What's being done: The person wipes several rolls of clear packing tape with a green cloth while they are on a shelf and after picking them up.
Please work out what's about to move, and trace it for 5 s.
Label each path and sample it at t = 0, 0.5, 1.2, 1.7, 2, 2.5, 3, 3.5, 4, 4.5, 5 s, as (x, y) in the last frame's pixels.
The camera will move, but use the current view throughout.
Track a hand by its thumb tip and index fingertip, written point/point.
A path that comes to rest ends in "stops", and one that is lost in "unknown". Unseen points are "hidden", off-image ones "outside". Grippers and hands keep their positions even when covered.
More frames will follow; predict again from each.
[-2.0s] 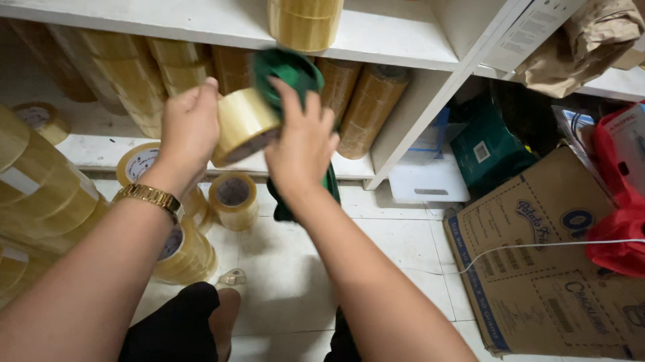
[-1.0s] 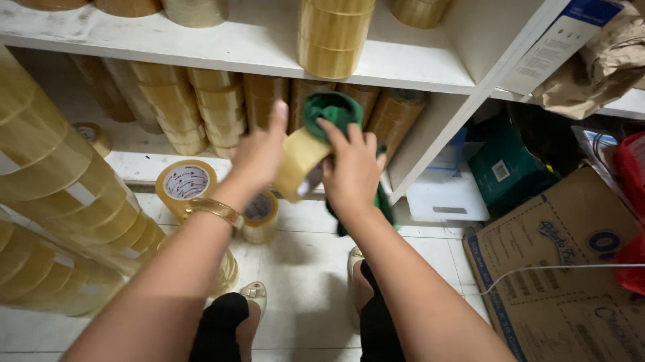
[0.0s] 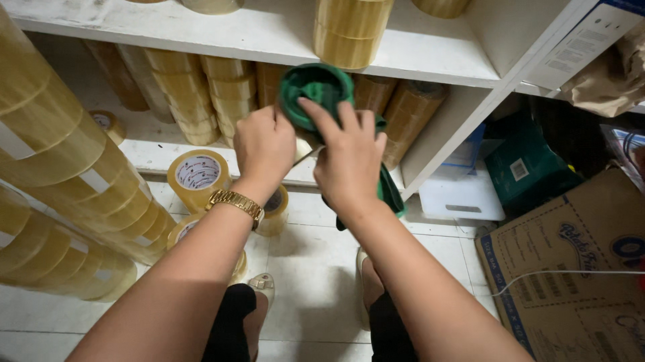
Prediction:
green cloth: (319, 99) (338, 209) (337, 206) (324, 171) (317, 152) (322, 146) (328, 181) (330, 178) (333, 181) (370, 186) (334, 205)
roll of clear packing tape: (299, 144) (321, 131) (309, 131) (259, 122) (282, 150) (289, 153) (278, 113) (304, 128) (278, 121) (295, 136) (305, 123)
left hand: (279, 98)/(287, 131) (296, 95)/(299, 132) (274, 86)/(290, 115) (215, 94)/(247, 111) (257, 101)/(273, 128) (256, 105)/(269, 127) (203, 96)/(257, 104) (302, 105)/(281, 98) (231, 73)/(263, 111) (290, 94)/(286, 118) (293, 96)/(288, 97)
right hand: (331, 152)/(308, 102) (321, 153)/(327, 130) (326, 164)/(338, 130) (308, 168)/(292, 122) (305, 167)/(290, 115) (315, 163)/(299, 116) (335, 155)/(350, 121) (337, 142)/(355, 115) (324, 157)/(325, 112) (320, 182)/(294, 169) (325, 155)/(326, 128)

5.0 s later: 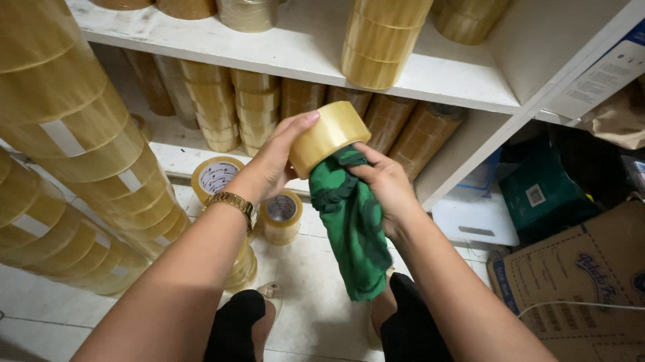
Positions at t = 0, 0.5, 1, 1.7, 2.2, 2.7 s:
green cloth: (351, 219) (353, 216) (354, 206) (348, 204) (344, 204) (349, 201)
roll of clear packing tape: (329, 138) (339, 140) (348, 127) (349, 120) stops
left hand: (321, 113)/(314, 113) (338, 120)/(295, 113) (349, 121)/(288, 111) (339, 104)/(325, 121) (332, 98)/(328, 116) (349, 107)/(324, 122)
right hand: (345, 170)/(347, 144) (353, 174)/(346, 146) (353, 160)/(349, 133) (356, 153)/(360, 126) (351, 154)/(355, 127) (353, 157)/(357, 132)

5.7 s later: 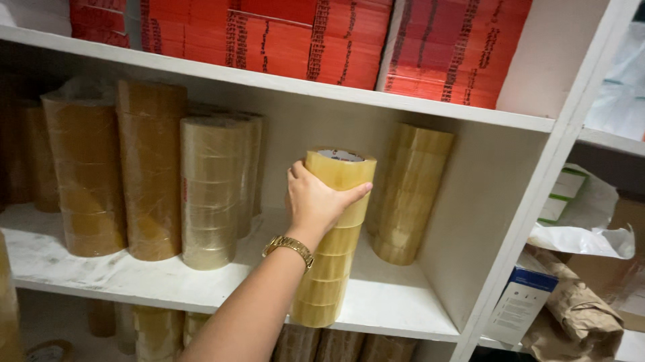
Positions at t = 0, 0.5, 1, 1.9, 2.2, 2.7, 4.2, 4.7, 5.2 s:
left hand: (368, 187)/(304, 164) (350, 235)/(300, 186) outside outside (238, 353)/outside (214, 361)/outside (232, 359)/(231, 348) outside outside

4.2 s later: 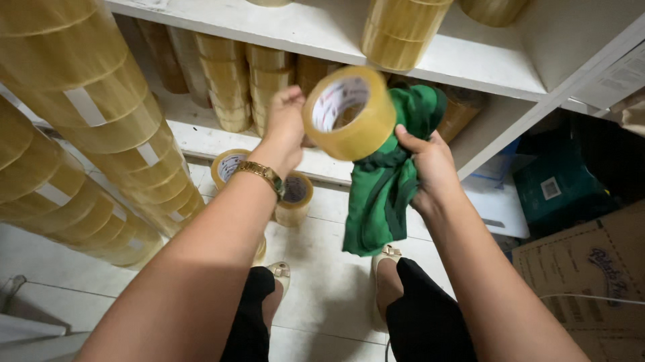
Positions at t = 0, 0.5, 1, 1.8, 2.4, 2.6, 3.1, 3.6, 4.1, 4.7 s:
green cloth: (388, 176) (368, 161) (369, 164) (386, 168) (384, 157) (392, 148) (409, 173) (386, 145) (369, 144) (371, 193)
roll of clear packing tape: (350, 113) (315, 119) (317, 127) (327, 133) (330, 130) (344, 128) (363, 132) (343, 117) (326, 128) (341, 126)
left hand: (305, 89)/(301, 84) (311, 76)/(329, 95) (310, 88)/(330, 103) (316, 82)/(345, 112) (326, 88)/(343, 105) (339, 88)/(359, 106) (365, 94)/(370, 112) (328, 82)/(354, 104) (313, 87)/(344, 117) (346, 101)/(347, 114)
right hand: (397, 127)/(403, 117) (359, 138)/(375, 100) (357, 144)/(370, 101) (382, 148)/(383, 112) (376, 145)/(375, 107) (391, 140)/(385, 97) (402, 137)/(416, 104) (383, 136)/(385, 94) (369, 143)/(358, 97) (372, 159)/(343, 125)

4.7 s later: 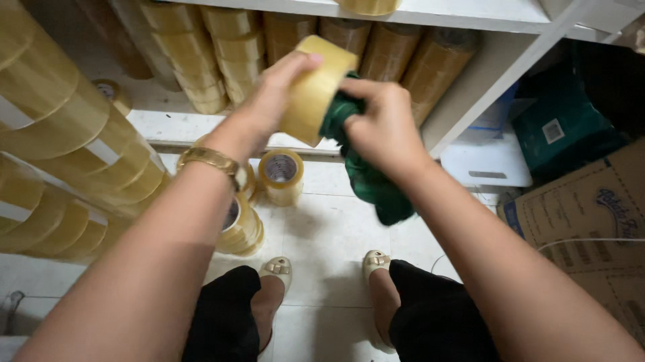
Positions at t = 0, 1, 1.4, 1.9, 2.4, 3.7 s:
green cloth: (361, 161) (392, 121) (376, 129) (372, 135) (365, 136) (347, 97)
roll of clear packing tape: (316, 88) (355, 45) (372, 36) (364, 42) (325, 33) (310, 83)
left hand: (317, 57)/(322, 74) (320, 12)/(350, 36) (335, 26)/(323, 54) (337, 37)/(303, 59) (327, 32)/(327, 47) (334, 135)/(303, 32)
right hand: (357, 124)/(320, 88) (380, 98)/(358, 52) (386, 87)/(383, 35) (381, 85)/(382, 43) (365, 113)/(354, 75) (356, 102)/(334, 57)

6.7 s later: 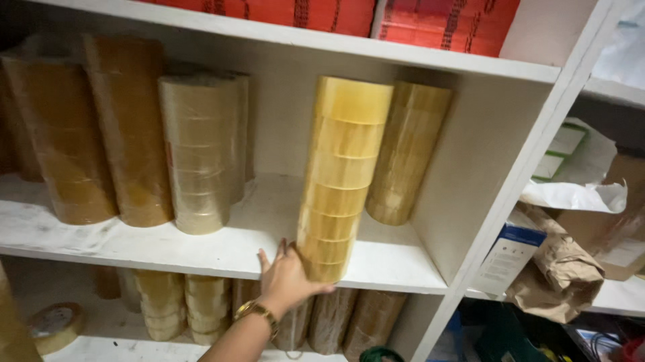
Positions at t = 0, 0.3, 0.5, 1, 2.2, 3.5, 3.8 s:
green cloth: hidden (400, 356) (410, 345) (378, 270) (361, 278) outside outside
roll of clear packing tape: (354, 102) (412, 105) (437, 109) (453, 106) hidden hidden hidden
roll of clear packing tape: outside outside outside outside outside outside (245, 345)
tall stack of clear tape rolls: (338, 189) (390, 185) (413, 189) (428, 173) stops
left hand: (339, 288)/(300, 250) (382, 279)/(335, 244) (395, 299)/(356, 238) (362, 303)/(353, 248) outside/(251, 314) outside (246, 359)/(241, 339)

